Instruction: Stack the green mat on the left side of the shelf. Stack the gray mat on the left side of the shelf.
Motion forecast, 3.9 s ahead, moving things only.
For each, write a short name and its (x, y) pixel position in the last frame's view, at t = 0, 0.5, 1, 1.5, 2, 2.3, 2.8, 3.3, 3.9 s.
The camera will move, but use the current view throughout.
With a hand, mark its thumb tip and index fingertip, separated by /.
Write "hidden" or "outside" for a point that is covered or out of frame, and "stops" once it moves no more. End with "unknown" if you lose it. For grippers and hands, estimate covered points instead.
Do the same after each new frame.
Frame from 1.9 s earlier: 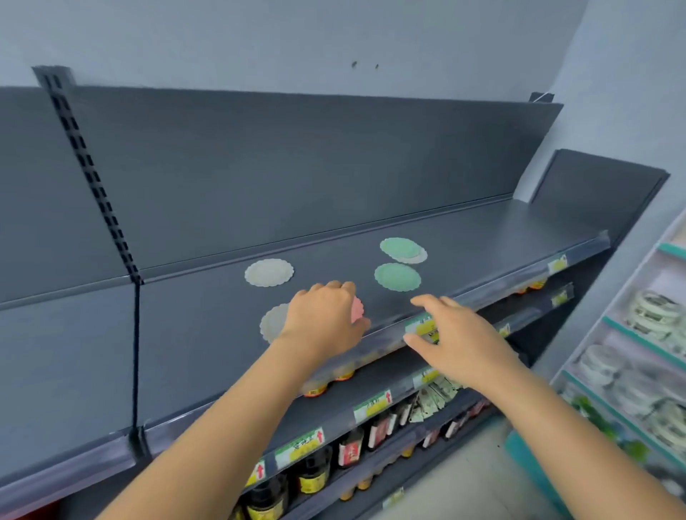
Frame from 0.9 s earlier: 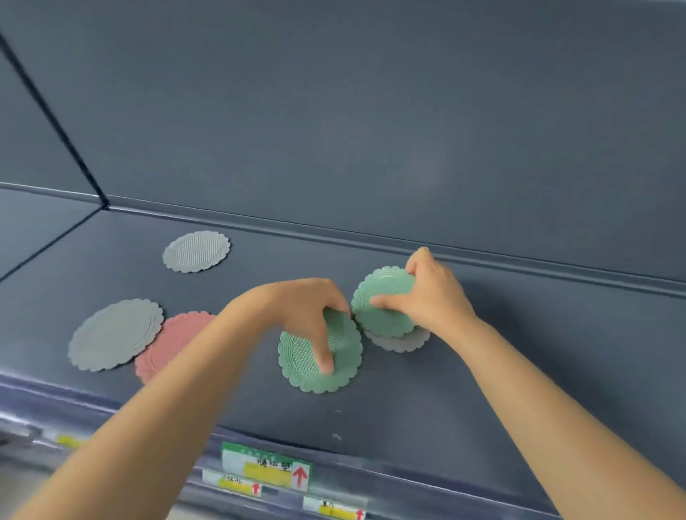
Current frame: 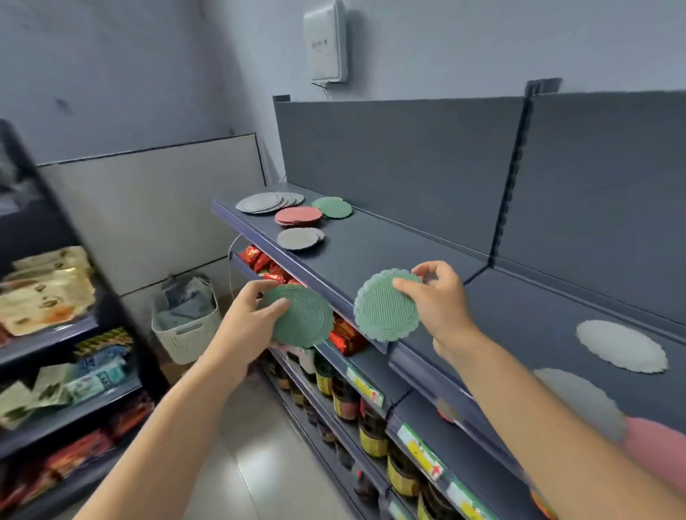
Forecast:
green scalloped mat: (297, 315) (278, 210) (305, 181) (322, 183) (324, 202) hidden hidden hidden hidden
green scalloped mat: (388, 305) (340, 228) (333, 216) (338, 205) (332, 199) stops
left hand: (285, 295)/(283, 283) (267, 208)/(267, 197) (295, 179)/(298, 170) (314, 181)/(320, 174) (319, 194)/(328, 188) (319, 187)/(326, 184) (387, 219)/(402, 212) (636, 418)/(653, 407) outside
right hand: (396, 277)/(412, 272) (350, 217)/(352, 213) (335, 212)/(339, 213) (338, 199)/(343, 200) (333, 191)/(344, 188) (332, 194)/(344, 191) (392, 242)/(415, 236) (667, 474)/outside outside

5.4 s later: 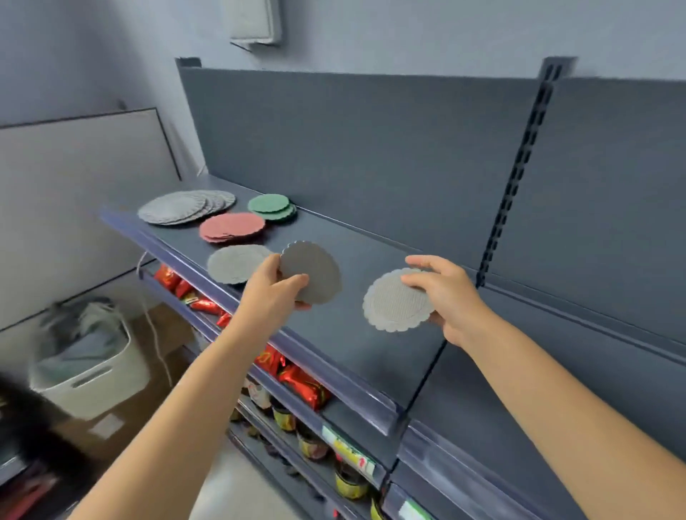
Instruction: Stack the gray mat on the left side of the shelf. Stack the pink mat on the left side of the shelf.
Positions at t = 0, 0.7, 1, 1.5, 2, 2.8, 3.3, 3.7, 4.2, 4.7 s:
gray scalloped mat: (399, 299) (264, 250) (252, 257) hidden hidden hidden hidden hidden hidden hidden
gray scalloped mat: (310, 272) (231, 266) (226, 271) hidden hidden hidden hidden hidden hidden hidden
gray scalloped mat: (638, 503) (638, 503) (638, 503) (638, 503) (638, 503) (633, 495) (626, 454) (363, 381) (175, 302) (230, 266)
pink scalloped mat: outside outside outside outside outside outside outside (545, 427) (274, 307) (255, 209)
left hand: (305, 277)/(305, 266) (223, 256)/(225, 243) (213, 262)/(231, 243) (238, 253)/(262, 235) (413, 446)/(443, 393) outside (677, 479)/(661, 453) (354, 372)/(356, 344) (161, 289)/(154, 274) (219, 225)/(221, 214)
right hand: (405, 275)/(404, 259) (267, 239)/(267, 225) (250, 244)/(256, 233) (263, 266)/(292, 251) (422, 505)/(492, 476) outside outside (537, 406)/(534, 355) (293, 293)/(301, 246) (270, 209)/(274, 191)

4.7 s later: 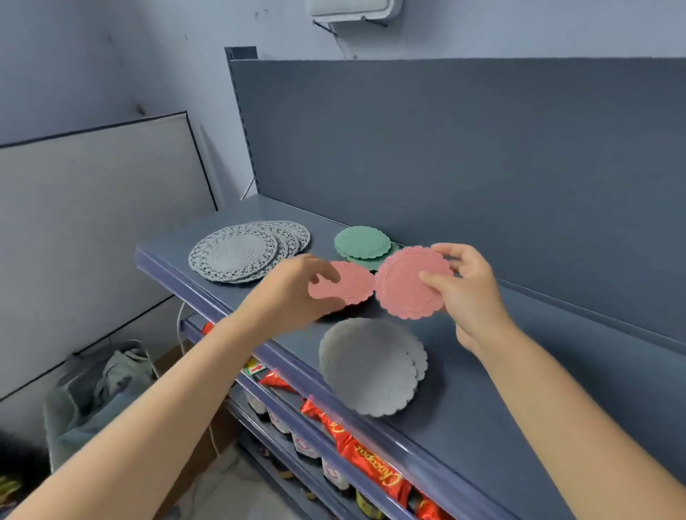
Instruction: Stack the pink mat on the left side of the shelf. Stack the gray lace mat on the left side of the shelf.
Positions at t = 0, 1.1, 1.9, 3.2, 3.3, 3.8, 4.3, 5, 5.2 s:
pink scalloped mat: (413, 282) (320, 262) hidden hidden hidden hidden hidden hidden hidden
stack of gray lace mats: (248, 250) (254, 259) (250, 214) hidden hidden hidden hidden hidden hidden
left hand: (344, 300)/(340, 280) (237, 239)/(248, 225) (217, 194)/(237, 173) unknown
right hand: (420, 274)/(429, 248) (253, 244)/(288, 228) (239, 205)/(300, 218) unknown

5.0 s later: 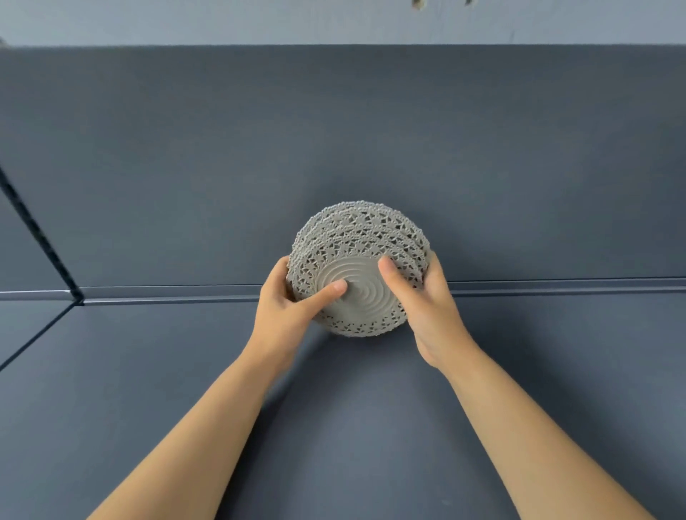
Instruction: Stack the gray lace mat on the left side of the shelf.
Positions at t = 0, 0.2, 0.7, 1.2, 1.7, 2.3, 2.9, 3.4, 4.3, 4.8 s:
stack of gray lace mats: (359, 269) (369, 280) (364, 285) (357, 283) (364, 278) (366, 283) (363, 286) (363, 285) (367, 351) (368, 379)
left hand: (347, 287)/(324, 261) (366, 307)/(340, 271) (359, 307)/(338, 265) (352, 299)/(324, 258) (355, 295)/(342, 256) (352, 287)/(338, 257) (348, 288)/(332, 268) (348, 294)/(337, 269) (337, 361)/(331, 305) (345, 397)/(321, 372)
right hand: (379, 261)/(389, 243) (383, 267)/(405, 238) (366, 282)/(401, 242) (377, 282)/(391, 252) (367, 287)/(391, 255) (366, 286)/(393, 255) (373, 295)/(382, 268) (370, 296)/(381, 262) (378, 351)/(392, 340) (377, 383)/(403, 337)

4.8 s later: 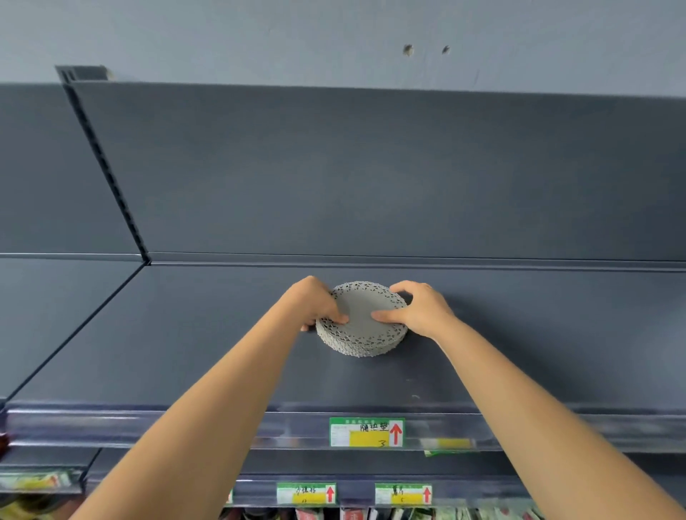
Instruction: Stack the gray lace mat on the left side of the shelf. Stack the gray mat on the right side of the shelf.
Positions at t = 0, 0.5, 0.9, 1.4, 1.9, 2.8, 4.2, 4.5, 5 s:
stack of gray scalloped mats: hidden outside outside outside outside outside outside (654, 279) (651, 276)
left hand: (346, 324)/(330, 312) (272, 305)/(255, 287) outside outside outside outside (685, 290)/(654, 250) (670, 294)/(635, 261) (677, 284)/(638, 256)
right hand: (368, 315)/(388, 290) (291, 303)/(306, 265) outside outside outside outside outside outside/(652, 257) (683, 251)/(653, 264)

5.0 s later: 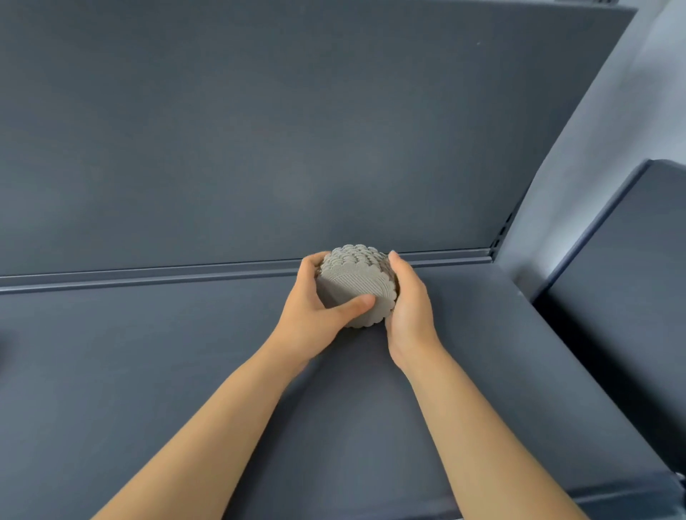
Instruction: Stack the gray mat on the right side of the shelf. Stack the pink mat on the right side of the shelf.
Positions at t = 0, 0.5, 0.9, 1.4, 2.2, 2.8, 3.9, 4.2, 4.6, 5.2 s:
stack of gray scalloped mats: (357, 285) (351, 285) (353, 287) (357, 286) (359, 285) (357, 287) (324, 368) (327, 362) (280, 380) hidden
left hand: (374, 299)/(343, 257) (369, 302)/(335, 246) (371, 296)/(344, 270) (373, 299)/(337, 250) (361, 289)/(336, 254) (357, 296)/(337, 270) (330, 354)/(292, 331) (324, 346)/(302, 311) outside unknown
right hand: (381, 251)/(362, 267) (383, 245)/(353, 261) (389, 240)/(362, 266) (374, 246)/(356, 258) (400, 232)/(360, 251) (344, 290)/(361, 270) (325, 341)/(349, 298) (329, 335)/(341, 309) (29, 380)/(38, 328) unknown

